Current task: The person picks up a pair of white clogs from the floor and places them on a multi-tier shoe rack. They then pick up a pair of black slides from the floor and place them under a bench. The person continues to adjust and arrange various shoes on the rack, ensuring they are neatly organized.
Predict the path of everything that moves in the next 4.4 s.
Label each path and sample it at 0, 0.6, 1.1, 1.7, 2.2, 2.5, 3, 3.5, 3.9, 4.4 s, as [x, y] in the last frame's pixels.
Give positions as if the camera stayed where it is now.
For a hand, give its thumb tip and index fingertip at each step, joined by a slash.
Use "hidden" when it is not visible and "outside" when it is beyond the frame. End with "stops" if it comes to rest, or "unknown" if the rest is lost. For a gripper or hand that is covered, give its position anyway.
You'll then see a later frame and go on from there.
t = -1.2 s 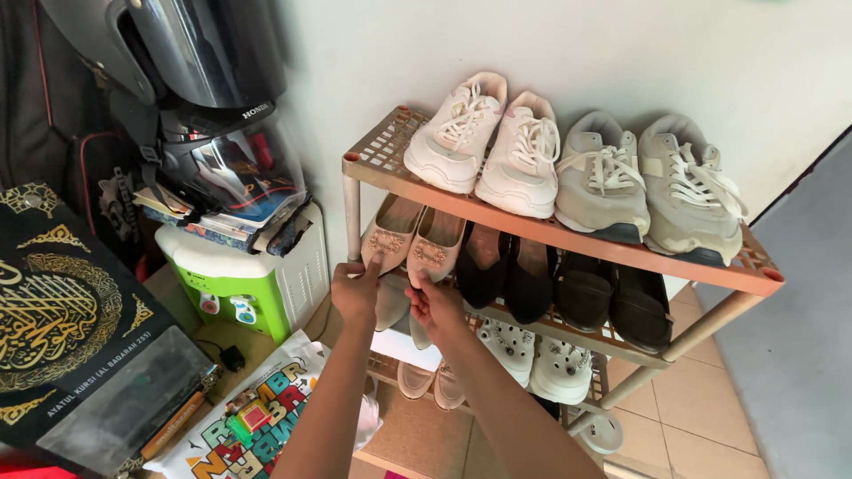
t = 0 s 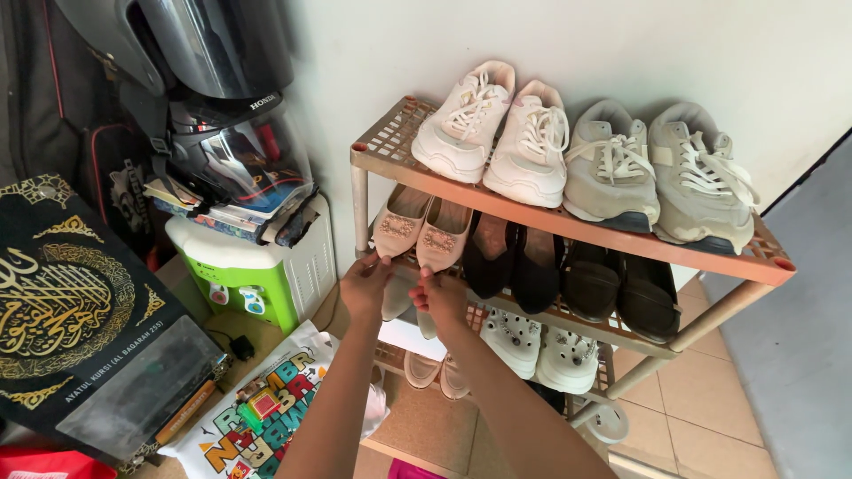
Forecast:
pink pointed flat with buckle: [399, 224] [411, 237] stops
pink pointed flat with buckle: [443, 236] [456, 252] stops
black loafer: [590, 279] [605, 282] [604, 293] [604, 293] [606, 293] [599, 291] [602, 292] [600, 292] stops
black loafer: [648, 298] [648, 298] [660, 311] [658, 309] [659, 305] [650, 302] [655, 302] [655, 307] stops
left hand: [389, 257]/[378, 253] [544, 326]/[557, 307] [543, 323]/[553, 309] [539, 324]/[550, 308] [595, 344]/[616, 319] [591, 337]/[605, 313] [579, 324]/[584, 312] [601, 334]/[628, 295] [596, 334]/[614, 301] [567, 344]/[597, 310]
right hand: [424, 265]/[419, 284] [585, 333]/[589, 303] [604, 340]/[600, 321] [608, 342]/[600, 325] [640, 365]/[647, 320] [641, 365]/[639, 322] [645, 362]/[645, 324] [645, 362]/[640, 327] [633, 364]/[641, 329] [635, 366]/[640, 332]

